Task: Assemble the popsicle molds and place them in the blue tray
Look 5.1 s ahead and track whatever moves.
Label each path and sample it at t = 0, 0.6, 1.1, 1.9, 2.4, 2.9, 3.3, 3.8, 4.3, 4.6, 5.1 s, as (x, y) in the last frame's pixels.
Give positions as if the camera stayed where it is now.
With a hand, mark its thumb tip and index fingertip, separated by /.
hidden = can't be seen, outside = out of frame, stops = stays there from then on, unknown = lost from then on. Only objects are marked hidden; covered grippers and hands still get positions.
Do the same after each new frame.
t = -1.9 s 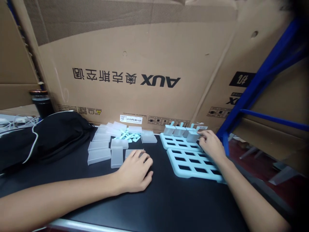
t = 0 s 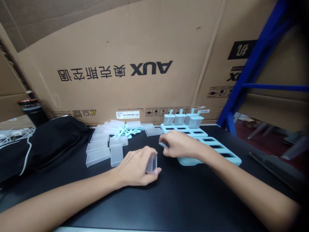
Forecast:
clear plastic mold cup: (151, 164) (144, 154) (149, 170) (150, 171) (151, 172) (152, 159) (159, 161) (160, 158) (179, 134) (186, 125) (184, 123)
blue slotted mold lid: (163, 144) (150, 152) (155, 168) (155, 170) (156, 171) (155, 157) (160, 152) (160, 149) (181, 127) (189, 118) (186, 117)
blue popsicle stick: hidden hidden hidden (125, 128) (168, 133) (167, 133) (174, 136) (160, 143) (183, 122) (192, 114) (188, 113)
left hand: (157, 171)/(156, 156) (157, 165)/(149, 139) (158, 180)/(156, 163) (160, 180)/(157, 170) (161, 186)/(156, 177) (158, 169)/(160, 148) (155, 163)/(160, 142) (157, 166)/(158, 140) (160, 175)/(164, 149) (160, 175)/(165, 155) (159, 172)/(164, 158)
right hand: (168, 150)/(162, 147) (152, 151)/(148, 145) (163, 161)/(161, 156) (132, 131)/(131, 133) (169, 134)/(169, 135) (169, 132)/(170, 134) (174, 130)/(180, 135) (162, 153)/(165, 148) unknown

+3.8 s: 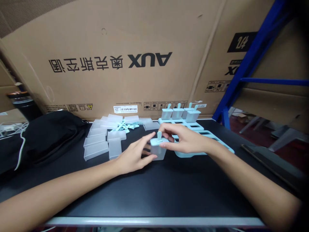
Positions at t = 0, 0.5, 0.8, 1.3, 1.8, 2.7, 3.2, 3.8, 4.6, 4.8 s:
clear plastic mold cup: (158, 150) (177, 127) (184, 118) (182, 117) (181, 117) stops
blue slotted mold lid: (159, 141) (179, 120) (187, 112) (184, 110) (182, 111) stops
blue popsicle stick: (159, 135) (181, 115) (190, 107) (186, 106) (185, 107) stops
clear plastic mold cup: (115, 148) (115, 148) (115, 148) (115, 148) (115, 148) (114, 143) (150, 154) (137, 149) (120, 142) (120, 142)
clear plastic mold cup: (151, 126) (151, 126) (151, 126) (151, 126) (151, 126) (151, 126) (146, 128) (149, 132) (157, 140) (154, 146)
left hand: (156, 158)/(156, 133) (158, 167)/(162, 141) (158, 166)/(163, 148) (158, 163)/(162, 150) (157, 163)/(161, 156) (125, 156)/(119, 156) (153, 170)/(158, 154) (137, 156)/(138, 155) (147, 161)/(155, 156) (150, 165)/(149, 160)

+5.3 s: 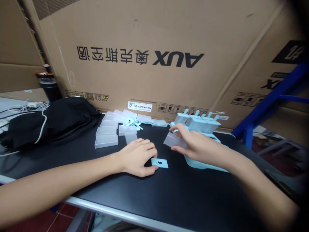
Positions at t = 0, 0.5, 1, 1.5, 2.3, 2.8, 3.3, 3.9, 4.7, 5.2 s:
clear plastic mold cup: (174, 140) (171, 153) (165, 156) (161, 156) (174, 141) (174, 143) (176, 143) (176, 144) (187, 134) (202, 128)
blue slotted mold lid: (160, 163) (161, 164) (161, 165) (156, 164) (167, 148) (167, 148) (165, 147) (165, 147) (167, 129) (178, 120)
left hand: (157, 168)/(154, 160) (158, 168)/(153, 158) (160, 171)/(151, 159) (159, 171)/(151, 160) (152, 155)/(150, 155) unknown
right hand: (174, 146)/(170, 135) (173, 155)/(167, 147) (166, 157)/(161, 150) (161, 162)/(162, 156) (171, 148)/(170, 138) (171, 148)/(170, 139) (173, 148)/(170, 139) (172, 148)/(173, 142) (175, 133)/(182, 125) (186, 128)/(190, 122)

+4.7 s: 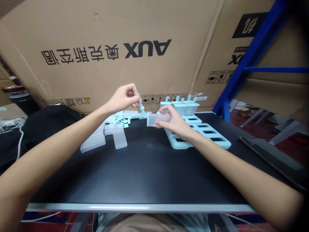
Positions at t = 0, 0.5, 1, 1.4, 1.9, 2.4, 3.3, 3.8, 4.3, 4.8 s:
clear plastic mold cup: (120, 139) (120, 139) (120, 139) (120, 139) (120, 139) (120, 139) (141, 138) stops
clear plastic mold cup: (158, 120) (165, 112) (160, 119) (155, 121) (157, 119) (167, 111) (198, 112) (197, 112) (194, 113) (192, 112)
blue slotted mold lid: (148, 119) (154, 109) (149, 116) (148, 115) (153, 111) (171, 102) (201, 106) (200, 106) (196, 108) (193, 107)
blue popsicle stick: (141, 105) (145, 108) (142, 116) (144, 112) (147, 107) (175, 95) (203, 100) (203, 100) (199, 103) (197, 100)
left hand: (139, 99)/(136, 98) (147, 108)/(147, 109) (155, 108)/(149, 107) (170, 98)/(159, 101) (147, 102)/(147, 98) (147, 106)/(145, 107) (135, 149)/(146, 144) (134, 146)/(143, 141) (134, 146)/(142, 141) (139, 145)/(141, 134)
right hand: (155, 122)/(161, 113) (161, 115)/(166, 109) (155, 122)/(160, 115) (153, 123)/(156, 116) (156, 120)/(156, 101) (173, 108)/(179, 103) (204, 110)/(205, 106) (205, 110)/(202, 107) (207, 116)/(199, 107) (197, 104)/(196, 105)

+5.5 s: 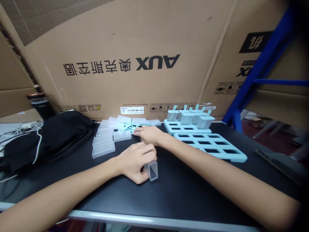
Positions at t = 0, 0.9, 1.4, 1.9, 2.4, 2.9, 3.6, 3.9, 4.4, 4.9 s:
clear plastic mold cup: (151, 169) (149, 158) (144, 149) (149, 156) (148, 165) (152, 150) (152, 149) (155, 149) (195, 122) (194, 123)
blue slotted mold lid: (135, 131) (154, 137) (149, 147) (154, 156) (152, 164) (153, 141) (153, 141) (155, 139) (197, 115) (195, 117)
blue popsicle stick: hidden hidden hidden hidden (144, 134) (156, 116) (157, 130) (156, 134) (201, 113) (199, 113)
left hand: (147, 170)/(152, 167) (161, 173)/(152, 147) (156, 158)/(152, 135) (160, 169)/(153, 156) (156, 170)/(153, 158) (152, 152)/(154, 141) (153, 154)/(148, 141) (153, 157)/(150, 139) (153, 155)/(155, 145) (153, 156)/(155, 148)
right hand: (143, 140)/(136, 136) (156, 139)/(156, 138) (147, 144)/(147, 146) (148, 135)/(142, 135) (153, 137)/(151, 135) (164, 123)/(166, 124) (157, 130)/(161, 132) (157, 144)/(161, 139) (194, 118)/(196, 115) (200, 119)/(197, 117)

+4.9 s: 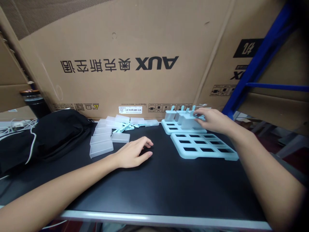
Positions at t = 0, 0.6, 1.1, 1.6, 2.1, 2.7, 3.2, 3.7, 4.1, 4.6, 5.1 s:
clear plastic mold cup: (120, 138) (120, 138) (120, 138) (120, 138) (120, 138) (117, 136) (141, 143) (149, 150) (150, 152) stops
left hand: (151, 154)/(153, 146) (151, 155)/(153, 150) (151, 156)/(152, 152) (150, 156)/(153, 154) (150, 157)/(152, 155) (139, 143)/(136, 142) (146, 163)/(157, 163) (152, 159)/(152, 146) (154, 163)/(152, 147) (154, 165)/(153, 146) (153, 167)/(155, 144)
right hand: (196, 119)/(193, 116) (198, 119)/(194, 119) (200, 118)/(193, 120) (199, 120)/(192, 120) (194, 122)/(186, 118) (191, 123)/(185, 118) (174, 123)/(175, 124) (162, 138)/(162, 138) (160, 138)/(160, 138) (142, 129)/(142, 128) (143, 129)/(146, 128)

